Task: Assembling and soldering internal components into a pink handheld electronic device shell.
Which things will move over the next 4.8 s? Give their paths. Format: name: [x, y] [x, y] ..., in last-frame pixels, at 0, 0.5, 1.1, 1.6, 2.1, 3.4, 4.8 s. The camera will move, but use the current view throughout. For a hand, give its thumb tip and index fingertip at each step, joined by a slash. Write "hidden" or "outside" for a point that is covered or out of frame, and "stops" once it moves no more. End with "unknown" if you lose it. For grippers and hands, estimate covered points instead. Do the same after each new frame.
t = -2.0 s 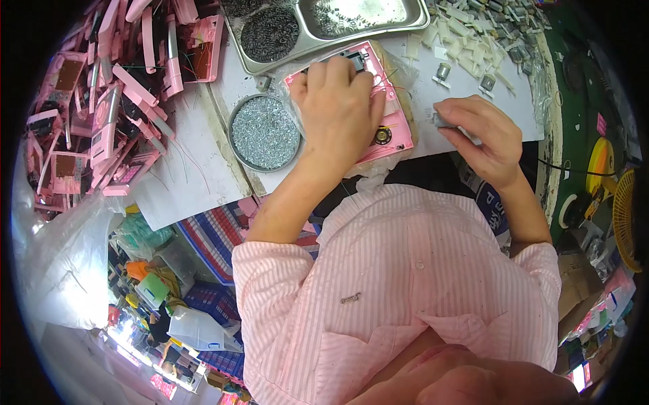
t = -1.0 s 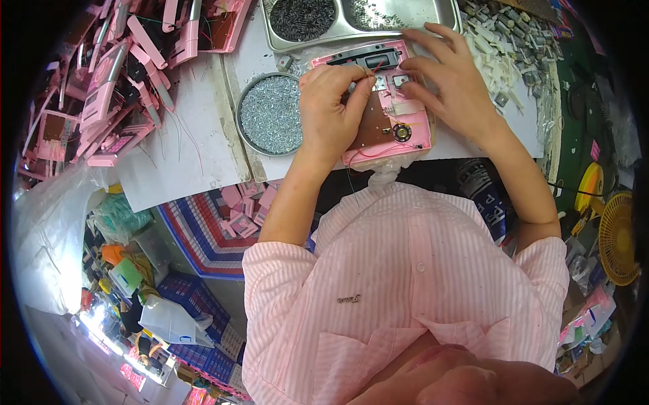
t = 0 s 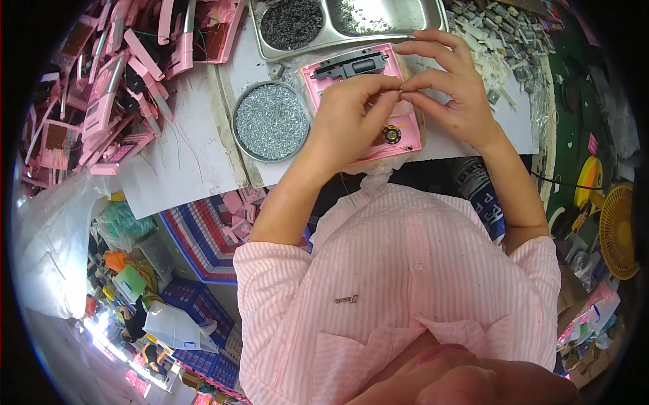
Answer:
black-handled soldering iron: hidden hidden hidden [472, 138] [462, 131] [461, 134] [466, 121]
left hand: [392, 97]/[398, 86] [383, 95]/[384, 89] [388, 94]/[386, 85] stops
right hand: [409, 95]/[408, 85] [586, 126]/[587, 121] [618, 179]/[615, 178] [462, 143]/[471, 127] [449, 136]/[456, 120] [448, 135]/[455, 120] [451, 126]/[458, 109]

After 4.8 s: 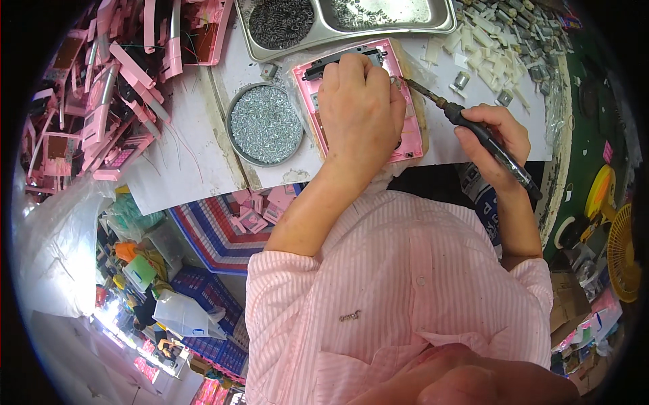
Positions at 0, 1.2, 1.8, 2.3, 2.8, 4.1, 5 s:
black-handled soldering iron: [473, 127] [471, 125] [477, 126] [481, 121] [480, 109] [423, 67] [439, 114]
left hand: [391, 88]/[384, 83] [392, 87]/[382, 83] [392, 88]/[383, 83] [400, 96]/[377, 78] [333, 99]/[332, 94] [353, 89]/[351, 88] [350, 92]/[342, 89]
right hand: [456, 131]/[464, 112] [454, 129]/[461, 110] [462, 129]/[470, 110] [467, 126]/[475, 107] [463, 113]/[472, 89] [397, 91]/[400, 43] [423, 124]/[426, 100]

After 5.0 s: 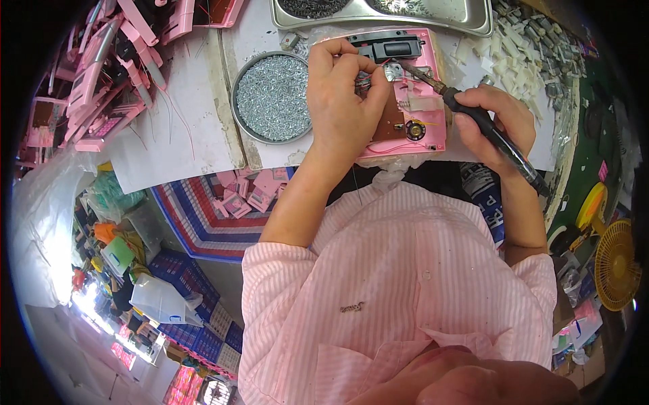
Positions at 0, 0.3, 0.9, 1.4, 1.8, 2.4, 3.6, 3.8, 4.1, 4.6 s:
left hand: [377, 76]/[370, 70] [375, 71]/[369, 66] [376, 69]/[370, 65] [377, 70]/[372, 65] [376, 67]/[370, 63] [376, 67]/[370, 63] [378, 67]/[372, 62] [379, 68]/[372, 62] [380, 70]/[373, 64] [373, 93]/[376, 81]
right hand: [454, 119]/[461, 96] [451, 116]/[456, 94] [460, 118]/[459, 98] [456, 113]/[454, 94] [451, 111]/[450, 91] [452, 111]/[449, 91] [459, 118]/[462, 99] [460, 118]/[461, 97] [460, 117]/[460, 97] [468, 117]/[472, 96]

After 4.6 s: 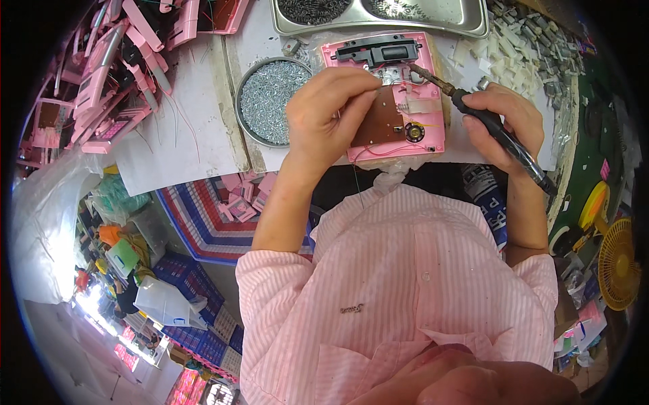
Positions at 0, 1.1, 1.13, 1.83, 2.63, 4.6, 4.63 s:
black-handled soldering iron: [481, 112] [464, 107] [464, 107] [465, 108] [474, 114] [459, 114] [461, 113]
left hand: [372, 97]/[374, 85] [378, 78]/[373, 74] [378, 78]/[373, 74] [381, 76]/[373, 75] [379, 78]/[372, 77] [412, 126]/[416, 114] [413, 128]/[418, 116]
right hand: [465, 118]/[468, 97] [451, 112]/[447, 93] [451, 112]/[447, 93] [451, 113]/[448, 92] [461, 116]/[460, 97] [449, 121]/[451, 86] [446, 120]/[447, 86]

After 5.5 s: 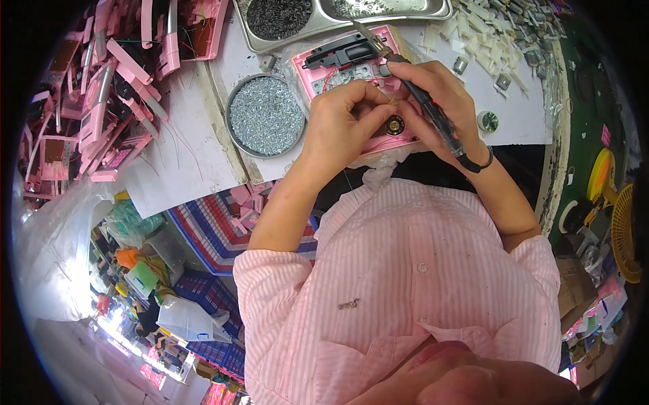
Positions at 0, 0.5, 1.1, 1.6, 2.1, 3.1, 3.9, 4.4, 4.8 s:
black-handled soldering iron: [414, 87] [485, 150] [470, 148] [484, 145] [481, 149] [474, 154] [513, 147] [627, 176] hidden
left hand: [390, 110]/[383, 104] [394, 116]/[393, 110] [395, 114]/[392, 110] [391, 116]/[394, 108] [385, 128]/[394, 116] [383, 131]/[397, 117] [376, 136]/[394, 122] [383, 127]/[394, 115] [358, 124]/[364, 99]
right hand: [405, 100]/[391, 65] [471, 155]/[471, 136] [457, 151]/[454, 136] [469, 149]/[468, 132] [469, 154]/[468, 135] [462, 160]/[459, 144] [506, 156]/[506, 135] [626, 158]/[629, 158] [589, 118]/[578, 101]

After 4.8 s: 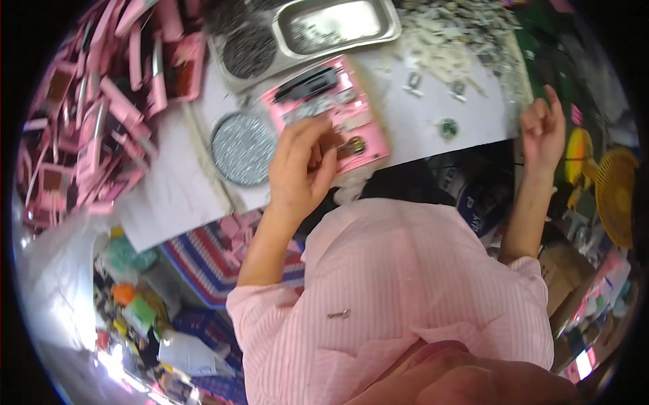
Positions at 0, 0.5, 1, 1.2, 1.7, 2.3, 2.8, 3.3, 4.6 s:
left hand: [328, 149]/[329, 125] [353, 130]/[365, 113] [332, 112]/[331, 99] [328, 123]/[335, 109] [328, 96]/[338, 91] [342, 141]/[346, 116] [339, 145]/[342, 110] [339, 153]/[348, 111] [343, 162]/[351, 108]
right hand: [554, 102]/[540, 88] [374, 157]/[369, 133] [358, 92]/[368, 84] [354, 96]/[368, 84] [361, 87]/[372, 87] [368, 84]/[371, 82] [361, 88]/[369, 84] [376, 159]/[374, 134] unknown

